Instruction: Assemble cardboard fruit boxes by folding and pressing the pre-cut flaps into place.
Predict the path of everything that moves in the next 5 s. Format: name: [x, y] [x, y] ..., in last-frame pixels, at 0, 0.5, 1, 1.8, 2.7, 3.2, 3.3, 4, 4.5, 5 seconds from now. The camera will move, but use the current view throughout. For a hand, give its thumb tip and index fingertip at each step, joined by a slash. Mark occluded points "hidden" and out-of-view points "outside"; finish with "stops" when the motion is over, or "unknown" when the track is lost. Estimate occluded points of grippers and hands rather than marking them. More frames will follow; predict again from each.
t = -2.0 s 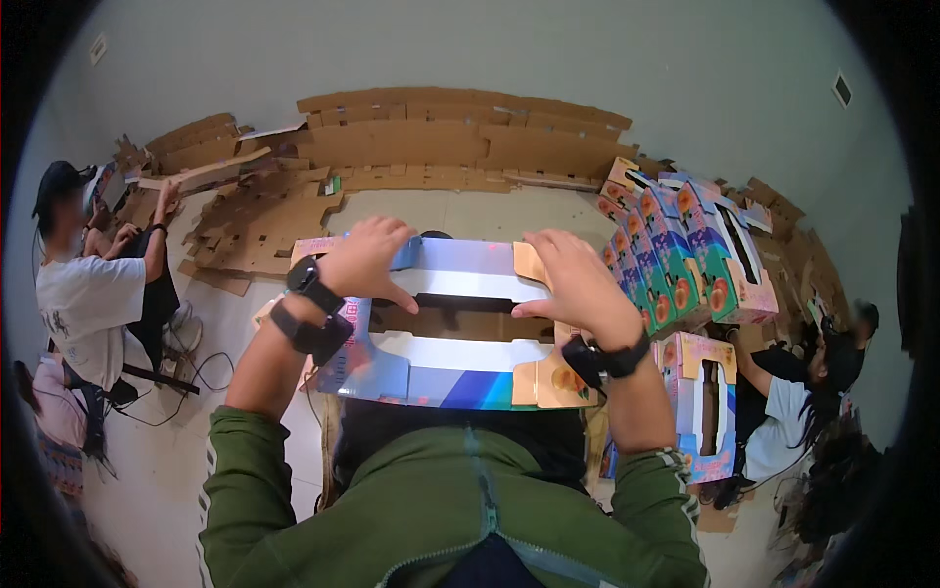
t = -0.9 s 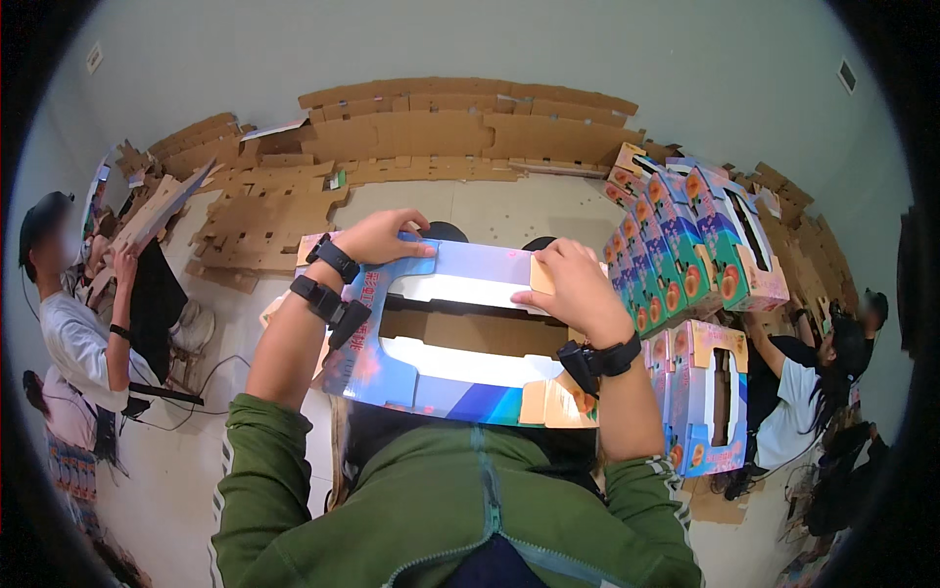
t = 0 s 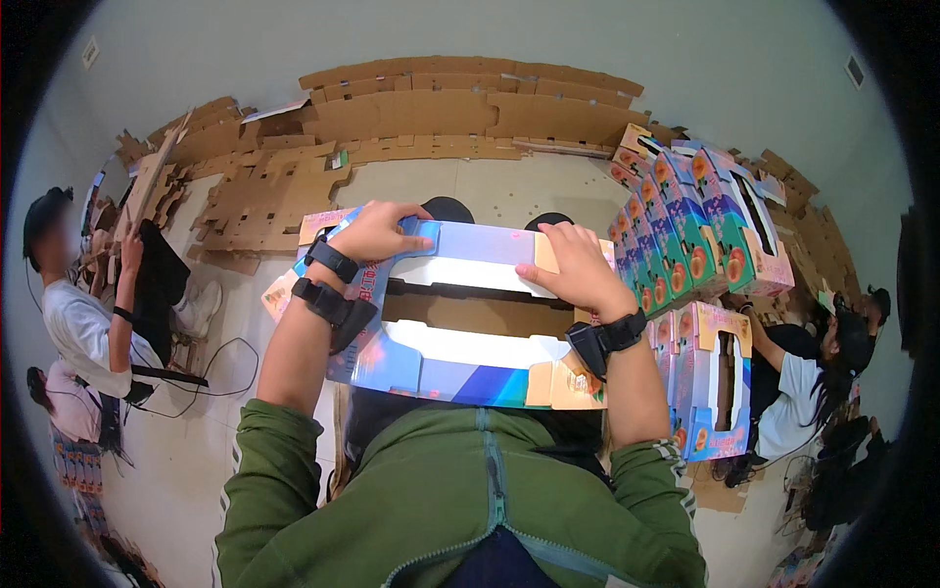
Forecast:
colorful peach-print cardboard box: [473, 312] [470, 314] [475, 305] [534, 245] [602, 276] [735, 394] [740, 388] [734, 372] stops
colorful peach-print cardboard box: [291, 285] [291, 285] [291, 285] [291, 285] [291, 285] [291, 285] [338, 259] [336, 268] [295, 233] [402, 324]
left hand: [431, 247]/[428, 225] [427, 249]/[427, 224] [455, 292]/[461, 216] [478, 242]/[441, 232] [471, 336]/[465, 339] [349, 293]/[339, 294] [353, 294]/[344, 294] [353, 332]/[329, 304] [316, 304]/[291, 272] [420, 382]/[422, 296]
right hand: [519, 275]/[543, 232] [527, 302]/[542, 236] [515, 345]/[531, 264] [614, 253]/[575, 231] [605, 370]/[643, 294] [727, 460]/[755, 426] [732, 452]/[761, 419] [702, 442]/[743, 409] [693, 445]/[743, 408] [588, 382]/[598, 335]

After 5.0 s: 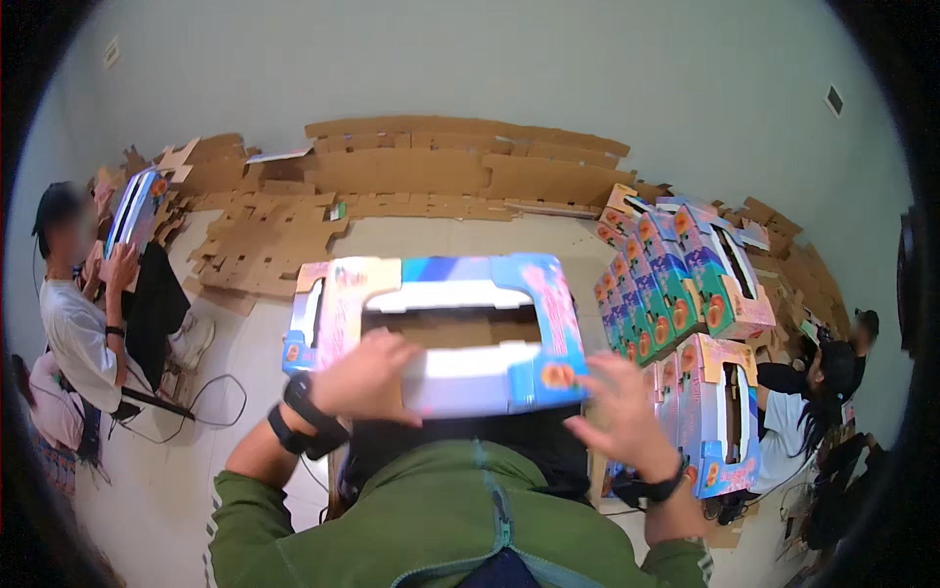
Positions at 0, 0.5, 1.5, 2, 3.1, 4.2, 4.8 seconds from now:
colorful peach-print cardboard box: [452, 332] [477, 330] [477, 346] [492, 343] [485, 353] [504, 350] [494, 349]
left hand: [416, 425]/[421, 345] [409, 428]/[422, 359] [418, 328]/[420, 270] [428, 335]/[430, 269] [398, 301]/[369, 273] [397, 422]/[366, 354] [329, 376]/[329, 357]
right hand: [575, 424]/[584, 380] [509, 428]/[527, 365] [511, 328]/[522, 282] [518, 341]/[528, 284] [561, 319]/[572, 306] [575, 436]/[591, 387] [535, 450]/[546, 367]

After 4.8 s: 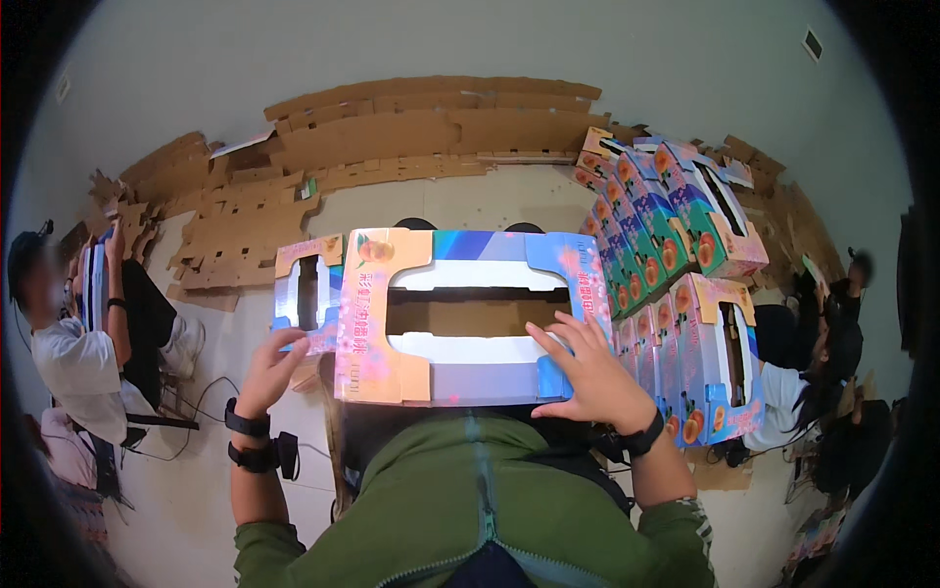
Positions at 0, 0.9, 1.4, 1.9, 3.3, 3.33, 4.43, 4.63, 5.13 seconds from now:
colorful peach-print cardboard box: [473, 316] [762, 361] [744, 349] stops
colorful peach-print cardboard box: [307, 291] [307, 291] [307, 291] [312, 295] [308, 335] [308, 335] [263, 262] [283, 243] [353, 272]
left hand: [315, 360]/[313, 340] [328, 369]/[317, 356] [315, 379]/[302, 368] [334, 342]/[304, 317] [337, 370]/[315, 352] [336, 369]/[314, 352] [278, 402]/[227, 338] [303, 410]/[243, 332] [345, 430]/[289, 348]
right hand: [536, 410]/[537, 322] [748, 406]/[783, 390] [729, 386]/[760, 374] [703, 376]/[716, 361] [545, 368]/[530, 331] [517, 376]/[498, 341] [485, 257]/[494, 235] [441, 324]/[436, 329] [432, 280]/[425, 270]

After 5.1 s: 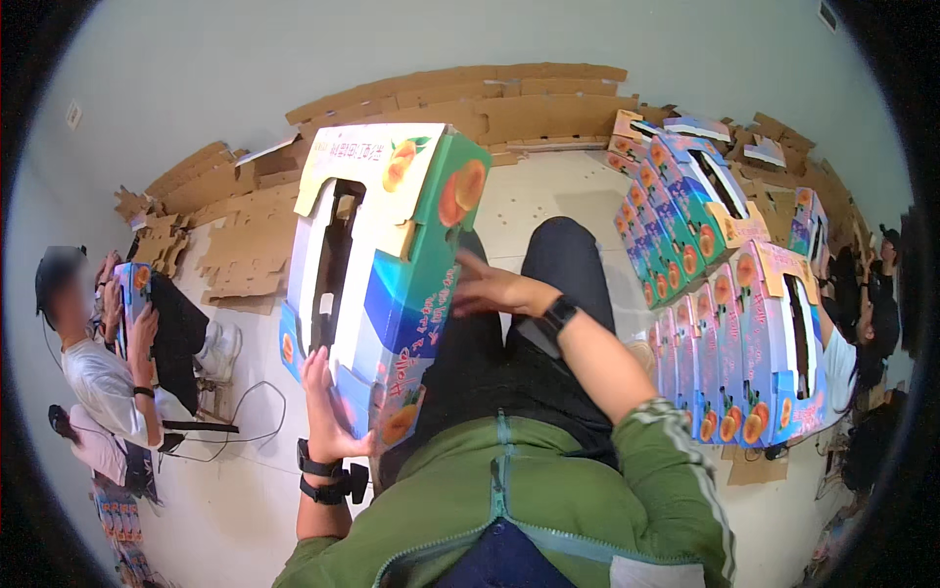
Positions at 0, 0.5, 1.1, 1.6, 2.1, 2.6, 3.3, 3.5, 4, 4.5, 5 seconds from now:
colorful peach-print cardboard box: [379, 279] [385, 281] [420, 262] [488, 303] [494, 307] [500, 319] [500, 334] [505, 335] [520, 337] [516, 343] [517, 345]
left hand: [378, 436]/[321, 355] [383, 435]/[329, 356] [410, 440]/[366, 340] [430, 418]/[450, 330] [464, 402]/[444, 327] [469, 421]/[447, 346] [465, 434]/[453, 378] [471, 435]/[458, 377] [462, 352]/[441, 262] [453, 348]/[442, 277] [452, 363]/[437, 294]
right hand: [464, 280]/[457, 269] [531, 362]/[516, 324] [608, 321]/[611, 289] [571, 367]/[578, 320] [552, 364]/[568, 310] [547, 374]/[577, 332] [579, 316]/[592, 229] [588, 321]/[606, 244] [601, 331]/[630, 265] [596, 341]/[624, 274] [595, 359]/[622, 294]

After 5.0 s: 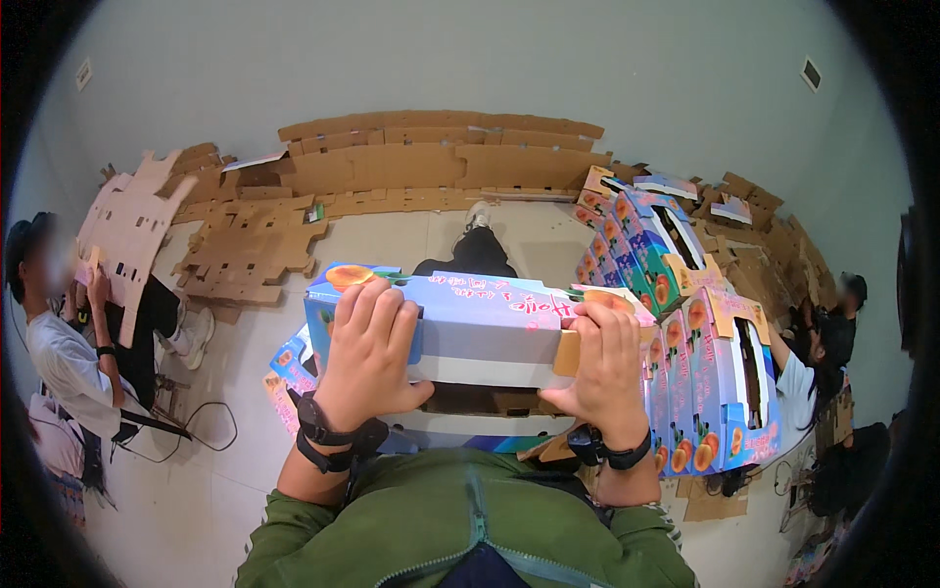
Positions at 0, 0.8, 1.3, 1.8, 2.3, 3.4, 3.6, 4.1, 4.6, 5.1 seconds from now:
colorful peach-print cardboard box: [479, 360] [478, 361] [479, 355] [474, 351] [468, 354] [479, 307] [475, 316] [465, 329] [467, 322] [467, 305]
left hand: [418, 376]/[413, 309] [420, 383]/[412, 318] [402, 366]/[400, 339] [346, 343]/[311, 248] [343, 416]/[314, 314] [373, 363]/[365, 323] [381, 377]/[369, 340] [332, 391]/[308, 357] [442, 380]/[412, 318] [436, 372]/[424, 316]
right hand: [548, 383]/[574, 323] [568, 347]/[578, 340] [578, 360]/[573, 345] [587, 386]/[590, 376] [604, 396]/[665, 323] [574, 348]/[573, 337] [572, 349]/[568, 335] [578, 362]/[590, 335] [500, 383]/[533, 332] [507, 372]/[526, 311]

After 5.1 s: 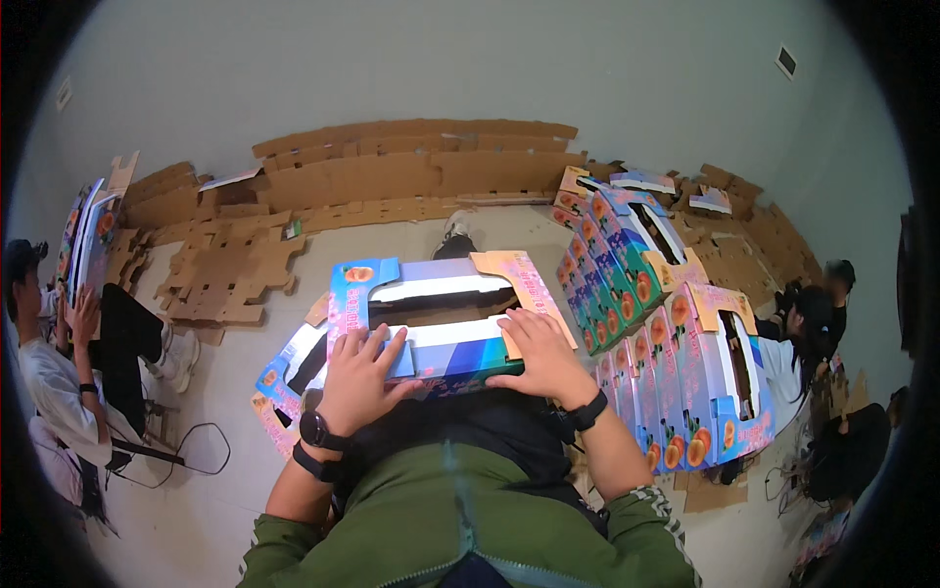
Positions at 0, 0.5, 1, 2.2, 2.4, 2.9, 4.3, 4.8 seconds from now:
colorful peach-print cardboard box: [445, 318] [442, 320] [479, 315] [571, 263] [686, 254] [744, 351] stops
colorful peach-print cardboard box: [298, 363] [298, 363] [298, 363] [298, 363] [298, 363] [298, 363] [294, 312] [444, 344]
left hand: [418, 387]/[402, 331] [401, 381]/[383, 326] [408, 324]/[403, 303] [402, 373]/[408, 377] [402, 371]/[408, 376] [403, 369]/[407, 372] [297, 366]/[272, 349] [367, 449]/[363, 363]
right hand: [490, 382]/[505, 319] [490, 378]/[492, 311] [558, 301]/[536, 289] [594, 362]/[633, 277] [720, 387]/[758, 296] [744, 411]/[766, 368] [594, 406]/[591, 396] [545, 426]/[540, 388]

